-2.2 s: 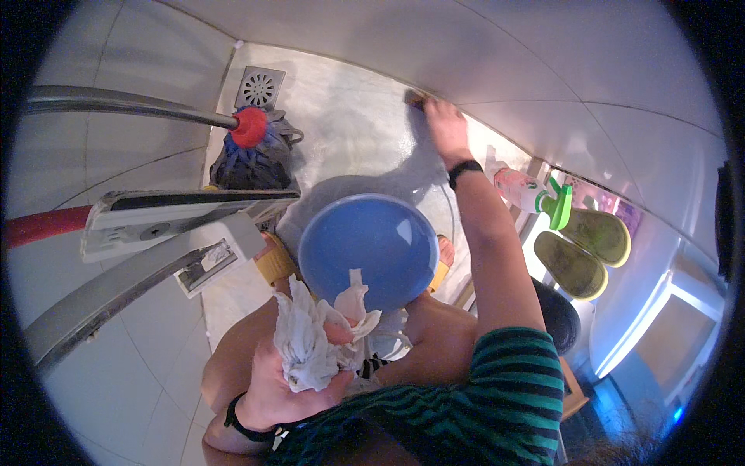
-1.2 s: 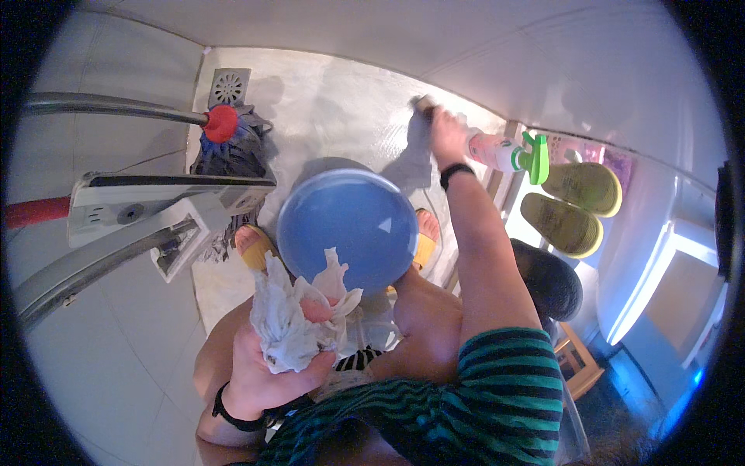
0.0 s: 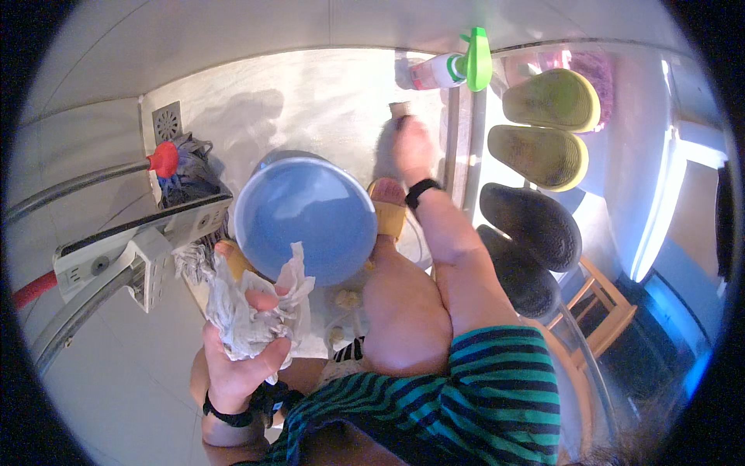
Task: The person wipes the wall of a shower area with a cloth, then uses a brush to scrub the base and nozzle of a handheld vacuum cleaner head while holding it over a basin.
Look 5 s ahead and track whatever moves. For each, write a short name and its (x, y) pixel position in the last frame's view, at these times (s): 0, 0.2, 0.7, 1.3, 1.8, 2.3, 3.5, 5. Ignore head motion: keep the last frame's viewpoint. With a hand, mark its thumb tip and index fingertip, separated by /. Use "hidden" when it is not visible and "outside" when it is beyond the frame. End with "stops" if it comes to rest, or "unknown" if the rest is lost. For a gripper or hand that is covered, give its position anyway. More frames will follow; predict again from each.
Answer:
crumpled white cloth: (254, 312) (255, 311) (266, 319) (258, 335) (256, 347) (245, 352) (238, 330) (311, 220)
wooden scrub brush: (400, 114) (400, 110) (440, 103) (441, 210) (434, 242) (434, 239) (434, 158) (332, 139)
left hand: (285, 343)/(266, 297) (287, 342)/(270, 297) (296, 348)/(279, 305) (286, 369)/(263, 327) (285, 380)/(262, 340) (287, 382)/(259, 340) (285, 370)/(258, 323) (278, 322)/(274, 287)
right hand: (403, 128)/(411, 124) (407, 127)/(409, 121) (448, 122)/(449, 102) (445, 219)/(440, 197) (435, 250)/(439, 224) (431, 249)/(436, 227) (419, 171)/(444, 153) (353, 146)/(333, 129)

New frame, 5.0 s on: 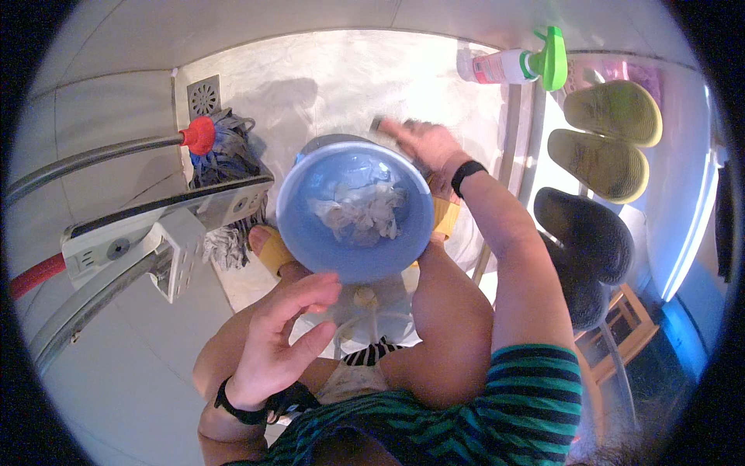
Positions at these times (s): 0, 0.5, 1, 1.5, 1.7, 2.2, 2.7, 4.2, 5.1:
wooden scrub brush: (387, 126) (415, 62) (294, 45) (351, 38) (277, 43) (294, 44) (301, 29) (194, 62) (191, 67)
left hand: (334, 325)/(332, 285) (312, 331)/(313, 297) (284, 335)/(283, 296) (260, 351)/(252, 310) (253, 342)/(246, 301) (260, 345)/(250, 303) (267, 352)/(254, 308) (232, 315)/(216, 273) (226, 309)/(213, 273)
right hand: (408, 135)/(389, 115) (421, 82)/(413, 51) (312, 47)/(286, 44) (368, 45)/(333, 36) (294, 49)/(265, 44) (311, 46)/(281, 42) (315, 29)/(303, 24) (207, 65)/(190, 64) (187, 76)/(200, 64)

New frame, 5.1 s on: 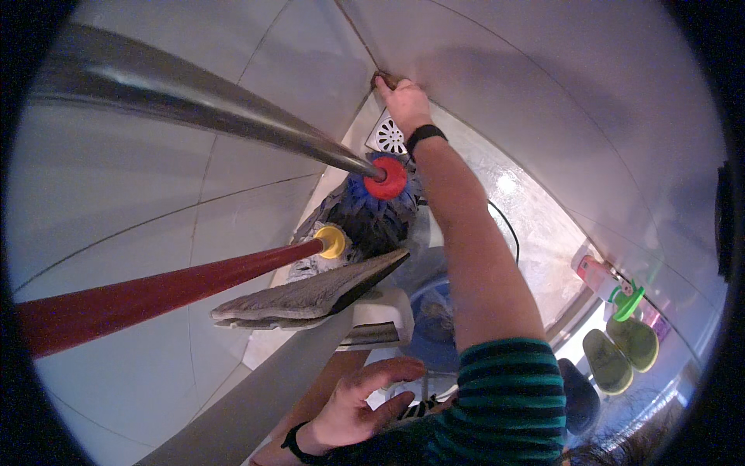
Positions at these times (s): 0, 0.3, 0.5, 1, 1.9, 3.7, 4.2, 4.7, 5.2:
wooden scrub brush: (385, 80) (422, 100) (441, 116) (418, 102) (425, 151) (418, 400) (468, 375) (462, 351) (497, 341)
grey and white flat mop: (297, 363) (297, 363) (297, 363) (297, 363) (297, 363) (297, 309) (302, 353) (350, 448) outside
left hand: (409, 395)/(420, 370) (413, 394)/(423, 368) (417, 400)/(427, 374) (432, 403)/(444, 379) (427, 402)/(438, 378) (220, 393)/(117, 243) (273, 447)/(171, 349) outside outside
right hand: (379, 88)/(392, 84) (416, 107)/(421, 104) (443, 131)/(428, 108) (399, 117)/(415, 117) (435, 161)/(417, 145) (426, 409)/(428, 393) (465, 384)/(469, 367) (457, 362)/(465, 343) (492, 351)/(529, 324)

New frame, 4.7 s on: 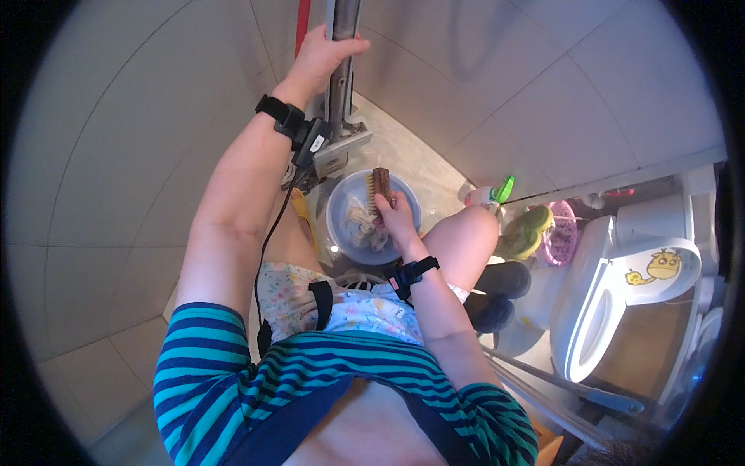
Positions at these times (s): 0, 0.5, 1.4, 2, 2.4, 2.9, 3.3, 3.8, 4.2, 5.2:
wooden scrub brush: (380, 189) (397, 145) (384, 145) (389, 134) (381, 149) (398, 133) (384, 156) (346, 164) (336, 168) (337, 168)
grey and white flat mop: (340, 76) (343, 91) (359, 93) (363, 97) (350, 106) (340, 118) (309, 164) (285, 200) (273, 217) (282, 229)
left hand: (367, 38)/(359, 32) (359, 61)/(349, 48) (375, 59)/(366, 55) (378, 61)/(365, 57) (361, 87)/(351, 77) (342, 97)/(335, 87) (262, 171)/(252, 153) (230, 226)/(226, 212) (221, 240)/(214, 225) (234, 257)/(218, 247)
right hand: (377, 190)/(381, 190) (396, 151)/(411, 132) (388, 160)/(392, 134) (392, 147)/(396, 122) (377, 164)/(391, 141) (395, 144)/(408, 123) (386, 157)/(392, 148) (347, 170)/(348, 153) (350, 169)/(348, 157) (349, 176)/(344, 164)

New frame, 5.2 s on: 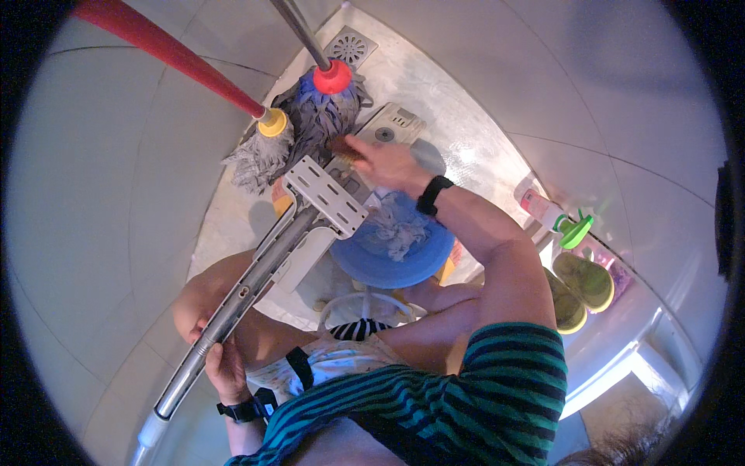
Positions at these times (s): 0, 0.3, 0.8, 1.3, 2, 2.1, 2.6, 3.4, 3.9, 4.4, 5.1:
wooden scrub brush: (346, 149) (402, 126) (337, 158) (431, 113) (409, 106) (418, 112) (379, 133) (379, 169) (275, 241) (342, 174) (359, 210)
grey and white flat mop: (270, 259) (273, 253) (271, 260) (274, 255) (276, 259) (278, 257) (279, 253) (269, 256) (245, 280) (220, 312) (220, 345)
left hand: (215, 345)/(199, 328) (215, 346)/(196, 318) (214, 348)/(199, 329) (217, 346)/(200, 328) (218, 352)/(202, 335) (218, 347)/(201, 330) (220, 347)/(202, 331) (228, 319)/(207, 302) (228, 309)/(210, 287) (176, 357)/(167, 330) (198, 365)/(163, 347)
right hand: (363, 164)/(356, 140) (405, 143)/(408, 118) (354, 166)/(346, 143) (436, 124)/(434, 101) (413, 122)/(411, 100) (420, 127)/(422, 103) (385, 145)/(378, 120) (375, 188)/(384, 151) (293, 263)/(284, 226) (343, 189)/(349, 156) (361, 219)/(371, 191)

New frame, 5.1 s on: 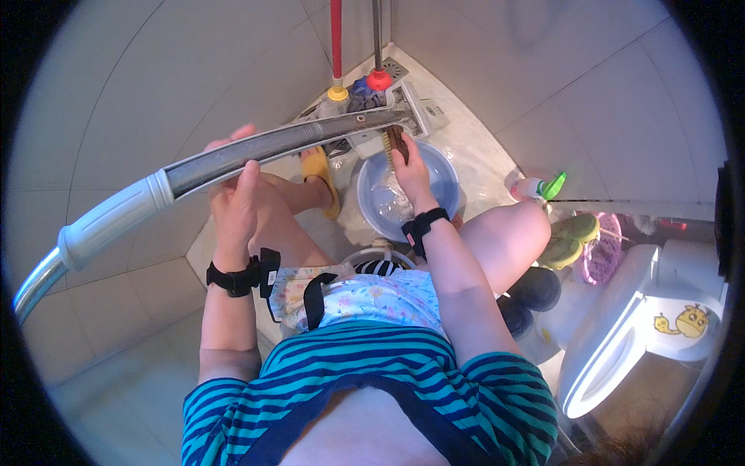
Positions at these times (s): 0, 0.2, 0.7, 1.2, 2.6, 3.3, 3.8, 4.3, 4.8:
wooden scrub brush: (396, 143) (353, 145) (379, 137) (436, 101) (454, 91) (419, 105) (387, 79) (400, 106) (397, 114)
grey and white flat mop: (297, 137) (303, 125) (317, 73) (385, 8) (394, 3) (359, 53) (372, 42) (355, 57) (323, 93)
left hand: (255, 157)/(232, 130) (271, 144)/(242, 113) (277, 56)/(248, 45) outside outside (312, 8)/(297, 5) (337, 25)/(320, 15) (301, 59)/(284, 44) (233, 119)/(224, 106)
right hand: (397, 148)/(406, 132) (367, 153)/(372, 134) (384, 152)/(384, 127) (439, 111)/(445, 90) (456, 92)/(460, 82) (430, 118)/(426, 93) (399, 93)/(388, 79) (415, 128)/(406, 105) (404, 112)/(401, 105)

